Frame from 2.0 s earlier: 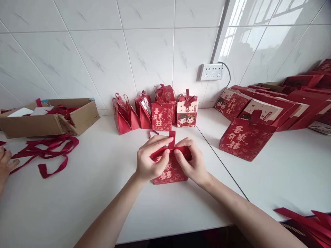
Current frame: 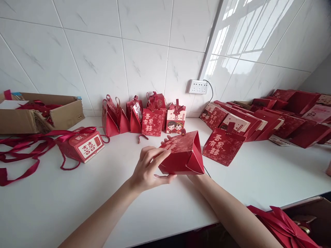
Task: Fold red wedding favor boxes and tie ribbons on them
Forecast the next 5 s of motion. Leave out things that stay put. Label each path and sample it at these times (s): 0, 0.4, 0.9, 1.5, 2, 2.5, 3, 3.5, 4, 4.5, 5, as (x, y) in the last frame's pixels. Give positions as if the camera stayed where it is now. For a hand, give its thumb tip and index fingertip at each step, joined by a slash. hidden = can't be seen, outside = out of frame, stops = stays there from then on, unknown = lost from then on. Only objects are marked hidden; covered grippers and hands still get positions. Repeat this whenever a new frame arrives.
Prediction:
red triangular favor box with gold characters: (181, 154) (181, 154) (165, 143) (164, 145) (162, 150) (158, 146) (160, 145) (160, 141) (188, 124) (191, 123) (189, 117)
left hand: (175, 171)/(173, 151) (175, 172)/(173, 155) (150, 136)/(153, 140) (151, 139)/(152, 139) (142, 140)/(149, 135) (134, 137)/(135, 132) (149, 147)/(146, 142) (150, 151)/(136, 134) (150, 150)/(143, 137) (154, 157)/(158, 143) (156, 160)/(156, 145)
right hand: (189, 140)/(175, 140) (184, 140)/(174, 139) (181, 135)/(174, 133) (179, 140)/(175, 140) (173, 142)/(167, 140) (174, 140)/(169, 140) (174, 140)/(169, 140) (177, 141)/(171, 138) (184, 134)/(186, 129) (188, 128)/(194, 127) (187, 124)/(194, 122)

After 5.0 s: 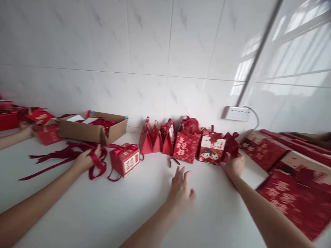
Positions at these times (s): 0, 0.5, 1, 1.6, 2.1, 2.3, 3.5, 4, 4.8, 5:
red triangular favor box with gold characters: (230, 146) (227, 144) (243, 151) stops
red triangular favor box with gold characters: (295, 203) (295, 203) (295, 203) (206, 170) (196, 190) (200, 193) (208, 209) (208, 213) stops
left hand: (190, 192)/(190, 173) (188, 188)/(188, 171) (188, 186)/(192, 175) (182, 168)/(177, 157) (185, 167)/(184, 165) (188, 170)/(190, 171) (199, 185)/(207, 184) (199, 183)/(205, 184) (200, 184)/(197, 179) (200, 183)/(197, 179)
right hand: (226, 154)/(235, 151) (221, 153)/(224, 153) (293, 190)/(302, 176) (225, 164)/(220, 164) (204, 176)/(198, 174) (206, 182)/(209, 167) (209, 187)/(212, 192) (210, 188)/(214, 194) (209, 185)/(213, 192) (211, 188)/(212, 192)

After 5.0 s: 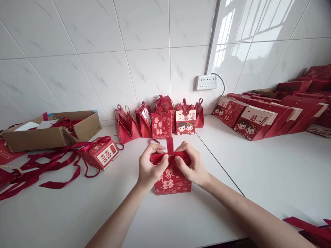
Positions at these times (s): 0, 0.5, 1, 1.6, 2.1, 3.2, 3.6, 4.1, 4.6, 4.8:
red triangular favor box with gold characters: (172, 175) (173, 173) (173, 176) (172, 175) (172, 173) (172, 175) (173, 174) (186, 142) (185, 146) (184, 147)
left hand: (167, 153)/(164, 151) (168, 154)/(166, 152) (167, 153)/(165, 152) (168, 153)/(165, 152) (167, 154)/(167, 154) (169, 154)/(168, 153) (169, 154)/(170, 156) (176, 154)/(166, 139) (173, 161)/(169, 140) (174, 160)/(164, 137)
right hand: (176, 154)/(177, 157) (176, 153)/(179, 157) (176, 153)/(177, 156) (176, 154)/(178, 157) (176, 154)/(177, 157) (176, 153)/(176, 156) (176, 153)/(177, 157) (204, 128)/(205, 132) (197, 131)/(191, 130) (195, 133)/(187, 130)

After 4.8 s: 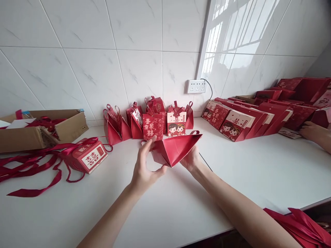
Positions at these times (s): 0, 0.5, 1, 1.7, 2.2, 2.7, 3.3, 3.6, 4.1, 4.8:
red triangular favor box with gold characters: (173, 149) (169, 141) (168, 147) (164, 147) (162, 145) (172, 147) (172, 142) (167, 145) (170, 147) (163, 141)
left hand: (164, 162)/(154, 139) (165, 159)/(152, 138) (160, 156)/(146, 139) (149, 146)/(150, 139) (143, 143)/(149, 143) (153, 147)/(159, 142) (161, 162)/(153, 141) (169, 166)/(155, 142) (174, 172)/(151, 138) (166, 162)/(153, 136)
right hand: (184, 135)/(177, 132) (176, 144)/(176, 138) (188, 137)/(187, 129) (183, 136)/(187, 142) (178, 136)/(180, 144) unknown

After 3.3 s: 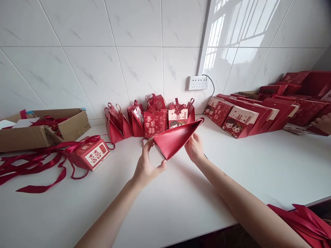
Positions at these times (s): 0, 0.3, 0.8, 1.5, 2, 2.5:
red triangular favor box with gold characters: (173, 140) (169, 143) (171, 145) (165, 139) (165, 144) (172, 142)
left hand: (163, 159)/(154, 139) (170, 163)/(156, 140) (176, 169)/(153, 135) (167, 159)/(154, 134) (154, 145)/(157, 146) (169, 161)/(167, 150)
right hand: (187, 128)/(182, 130) (180, 131)/(176, 138) (171, 148)/(173, 149) (178, 134)/(176, 137) (184, 129)/(180, 136) (188, 128)/(188, 132)

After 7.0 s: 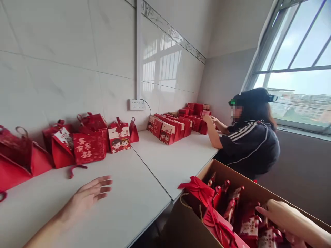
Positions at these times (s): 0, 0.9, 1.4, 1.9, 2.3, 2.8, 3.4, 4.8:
small red double-happiness box with ribbon: hidden outside outside (41, 196) (89, 190) (85, 193) (86, 195) (87, 206)
left hand: (101, 183)/(107, 179) outside outside outside/(8, 195) (48, 176)/(50, 198) (50, 195)/(48, 201) (36, 195)/(31, 199) outside
right hand: (249, 195)/(255, 204) (100, 182)/(96, 188) (99, 187)/(95, 191) (99, 170)/(96, 174) (115, 152)/(112, 169) (100, 171)/(102, 190) (109, 168)/(118, 172) (128, 129)/(129, 139)

